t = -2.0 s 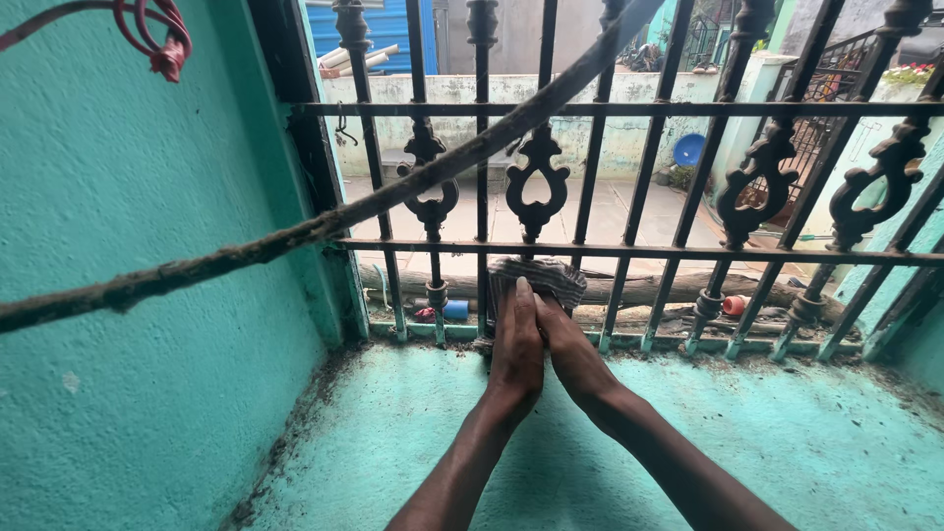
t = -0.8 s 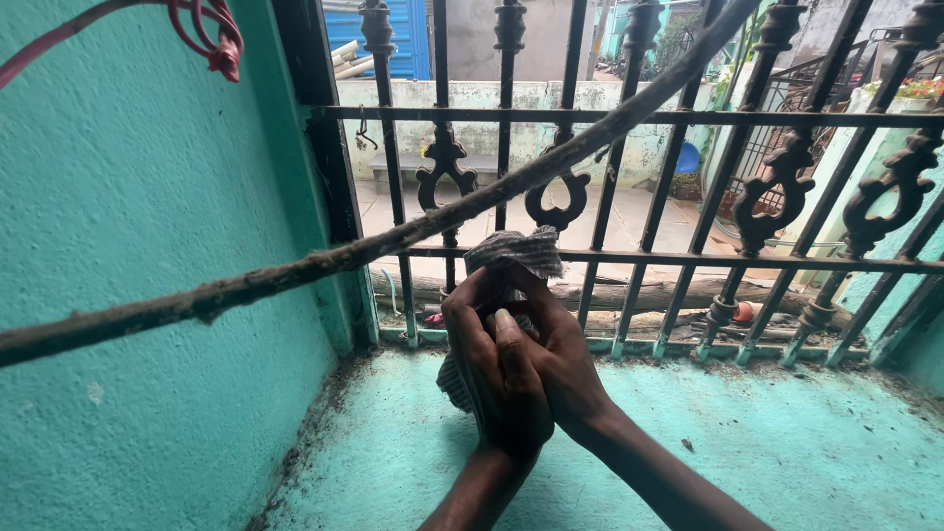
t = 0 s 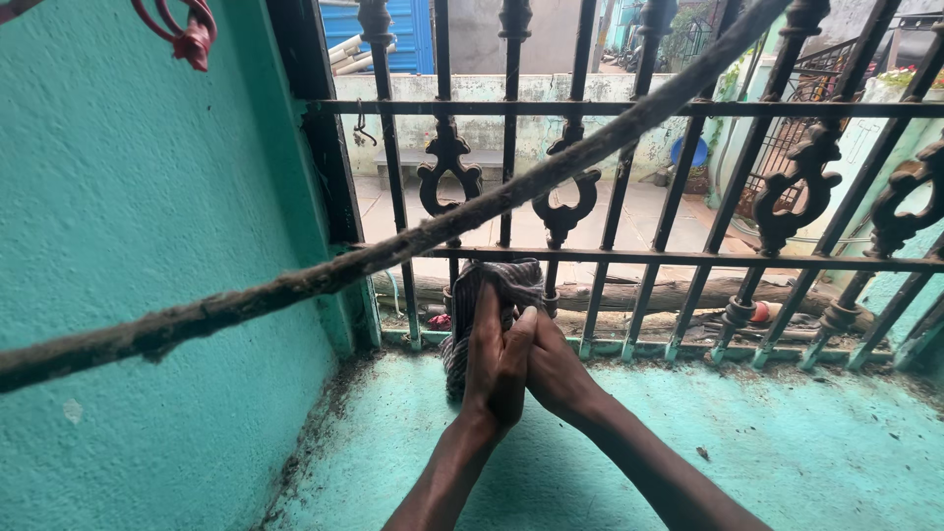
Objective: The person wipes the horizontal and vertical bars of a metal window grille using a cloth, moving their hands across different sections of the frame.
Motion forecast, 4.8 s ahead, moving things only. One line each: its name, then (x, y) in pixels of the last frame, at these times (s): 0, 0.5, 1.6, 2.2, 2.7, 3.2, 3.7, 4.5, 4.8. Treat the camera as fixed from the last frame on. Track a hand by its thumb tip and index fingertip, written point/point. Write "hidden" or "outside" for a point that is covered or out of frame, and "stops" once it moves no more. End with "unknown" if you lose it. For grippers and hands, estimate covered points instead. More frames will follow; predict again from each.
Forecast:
grey striped cloth: (487, 288) (497, 292) (507, 303) (515, 280) (519, 278) (493, 298) (494, 308) (472, 280) (473, 277)
left hand: (528, 317)/(523, 292) (525, 311)/(522, 299) (480, 295)/(521, 303) (513, 324)/(527, 303) (509, 318)/(496, 278) (499, 305)/(508, 333) (490, 313)/(503, 309) (453, 307)/(446, 279) (457, 311)/(444, 284)
right hand: (515, 327)/(515, 334) (503, 335)/(497, 343) (505, 367)/(512, 310) (517, 306)/(556, 269) (526, 299)/(522, 282) (502, 327)/(493, 312) (497, 345)/(499, 316) (469, 321)/(462, 295) (468, 312)/(460, 296)

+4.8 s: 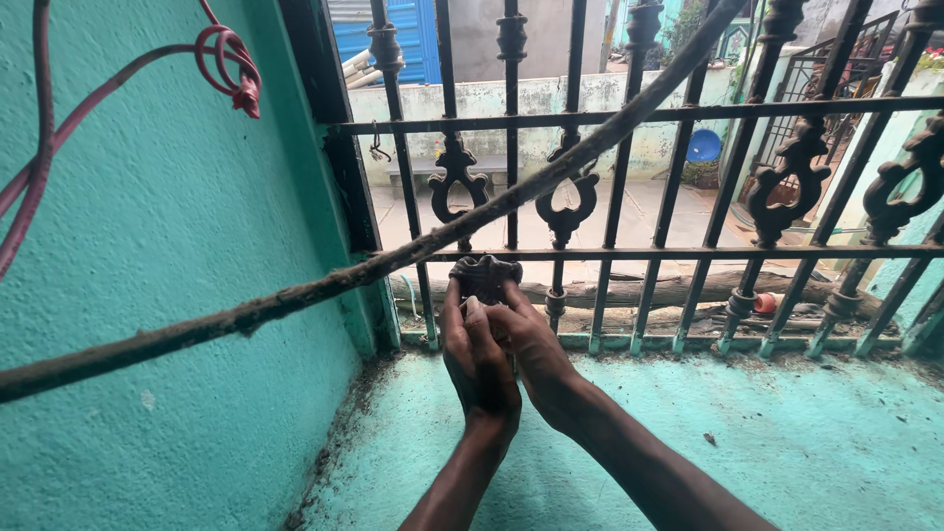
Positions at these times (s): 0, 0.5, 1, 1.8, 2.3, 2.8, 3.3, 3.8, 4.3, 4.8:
grey striped cloth: (484, 277) (494, 257) (507, 251) (474, 247) (482, 276) (460, 279) (470, 356) (414, 267) (422, 249) (426, 259)
left hand: (470, 309)/(457, 285) (484, 308)/(466, 262) (503, 307)/(483, 256) (472, 294)/(446, 250) (447, 267)/(442, 261) (457, 271)/(438, 269) (423, 289)/(405, 312) (367, 239)/(332, 237) (452, 295)/(435, 264) (438, 291)/(392, 246)
right hand: (480, 310)/(473, 296) (504, 306)/(507, 248) (505, 319)/(499, 248) (472, 309)/(464, 260) (483, 267)/(477, 253) (496, 294)/(493, 270) (518, 280)/(503, 292) (437, 317)/(433, 225) (463, 341)/(438, 281) (463, 332)/(437, 261)

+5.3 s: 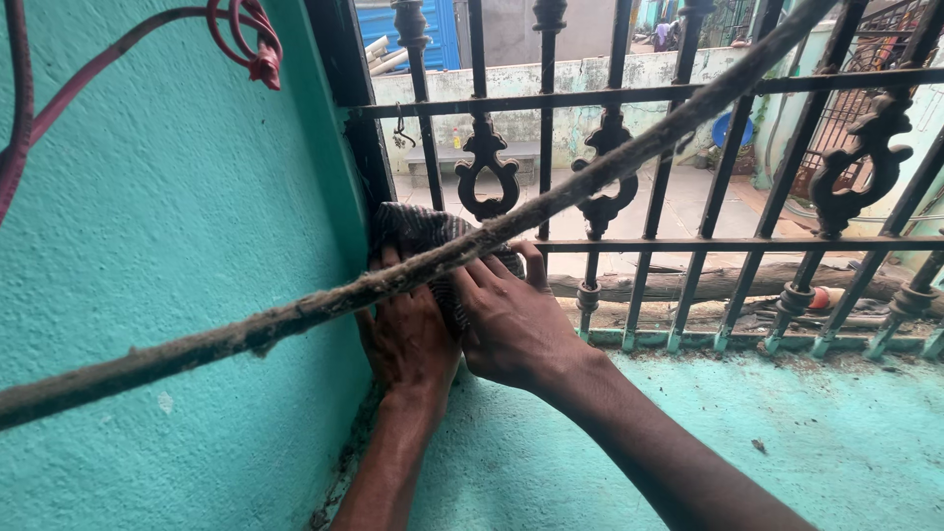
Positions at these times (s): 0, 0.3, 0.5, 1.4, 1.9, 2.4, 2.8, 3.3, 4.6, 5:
grey striped cloth: (438, 248) (507, 248) (528, 247) (423, 243) (532, 237) (497, 243) (402, 244) (407, 250) (449, 311) (466, 308)
left hand: (460, 301)/(409, 263) (514, 303)/(498, 253) (525, 309)/(515, 257) (472, 299)/(420, 251) (572, 294)/(559, 238) (504, 276)/(509, 242) (401, 271)/(357, 246) (388, 261)/(371, 240) (462, 351)/(449, 338) (471, 331)/(450, 320)
right hand: (477, 339)/(450, 268) (530, 331)/(518, 259) (556, 328)/(538, 256) (468, 330)/(429, 245) (584, 334)/(571, 246) (550, 358)/(527, 266) (465, 342)/(448, 253) (477, 369)/(443, 272) (504, 397)/(477, 329) (520, 340)/(515, 300)

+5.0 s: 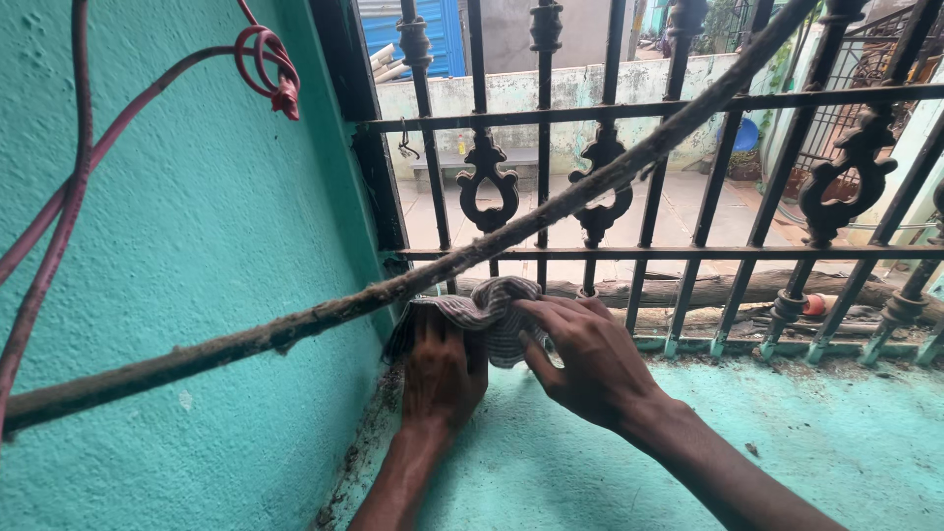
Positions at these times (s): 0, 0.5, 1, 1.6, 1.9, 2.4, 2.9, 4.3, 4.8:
grey striped cloth: (475, 314) (491, 324) (496, 323) (503, 331) (509, 334) (523, 350) (525, 340) (558, 342) (551, 335)
left hand: (480, 337)/(460, 326) (480, 374)/(478, 375) (472, 367)/(475, 363) (468, 380)/(474, 370) (477, 379)/(482, 380) (537, 399)/(528, 409) (547, 380)/(528, 406) (531, 378)/(532, 361) (537, 366)/(537, 341)
right hand: (527, 346)/(522, 307) (538, 390)/(526, 325) (524, 411)/(520, 331) (543, 399)/(541, 321) (556, 386)/(558, 313) (578, 375)/(571, 297) (605, 363)/(594, 303) (565, 362)/(572, 382) (563, 369)/(574, 357)

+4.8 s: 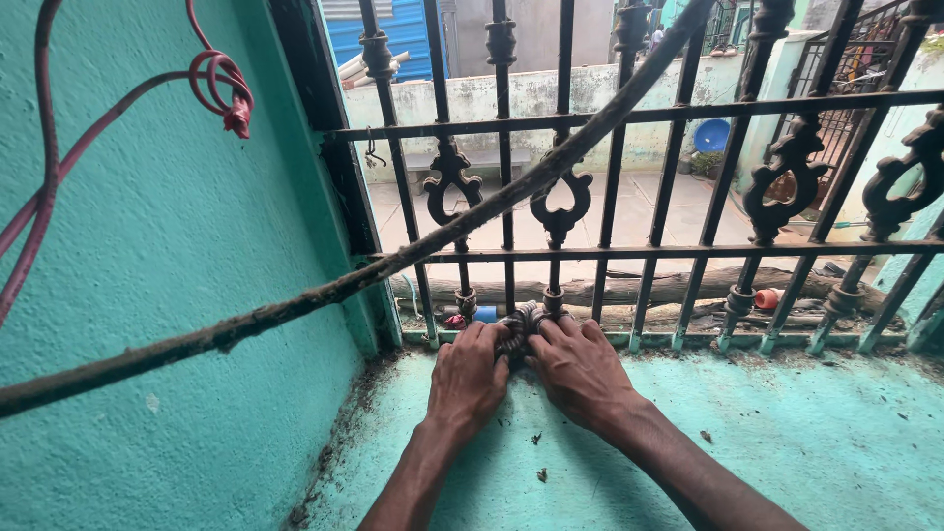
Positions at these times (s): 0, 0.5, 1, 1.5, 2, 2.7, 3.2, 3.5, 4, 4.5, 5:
grey striped cloth: (518, 330) (549, 340) (757, 301) (810, 351) (653, 351) (769, 357) (574, 338) (846, 329) (742, 354) (707, 363) (553, 352)
left hand: (504, 361)/(505, 337) (524, 328)/(530, 316) (601, 318)/(612, 295) (561, 321)/(574, 303) (559, 328)/(573, 313) (511, 303)/(527, 286) (526, 299)/(542, 286) (538, 292)/(553, 279) (557, 291)/(571, 277) (525, 278)/(543, 263) (518, 276)/(535, 263)
right hand: (529, 363)/(540, 351) (594, 293)/(575, 308) (736, 301)/(758, 289) (833, 371)/(836, 385) (677, 353)/(664, 341) (786, 359)/(788, 343) (593, 337)/(579, 325) (920, 323)/(899, 303) (737, 370)/(732, 364) (707, 406)/(698, 392) (597, 349)/(580, 332)

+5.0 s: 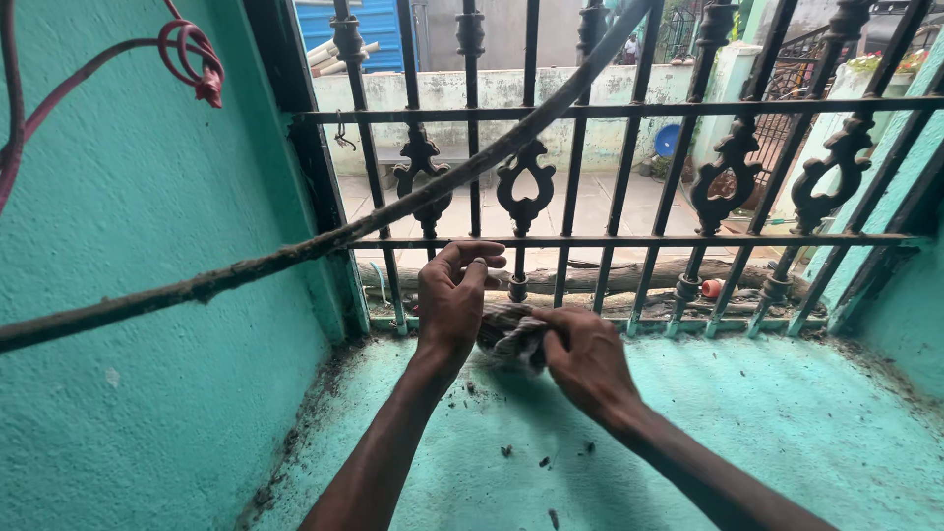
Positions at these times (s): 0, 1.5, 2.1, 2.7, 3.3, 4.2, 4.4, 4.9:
grey striped cloth: (513, 336) (395, 362) (407, 350) (413, 346) (490, 336) (511, 364) (515, 369) (386, 334)
left hand: (480, 262)/(497, 250) (534, 175)/(557, 158) (568, 171)/(590, 155) (563, 157)/(585, 139) (500, 153)/(514, 140) (501, 199)/(520, 191) (491, 191)/(512, 180) (491, 172)/(510, 157)
right hand: (555, 332)/(540, 318) (455, 395)/(429, 377) (440, 401)/(414, 370) (451, 383)/(469, 374) (488, 335)/(490, 307) (476, 354)/(469, 358) (542, 370)/(546, 363) (424, 387)/(421, 371)

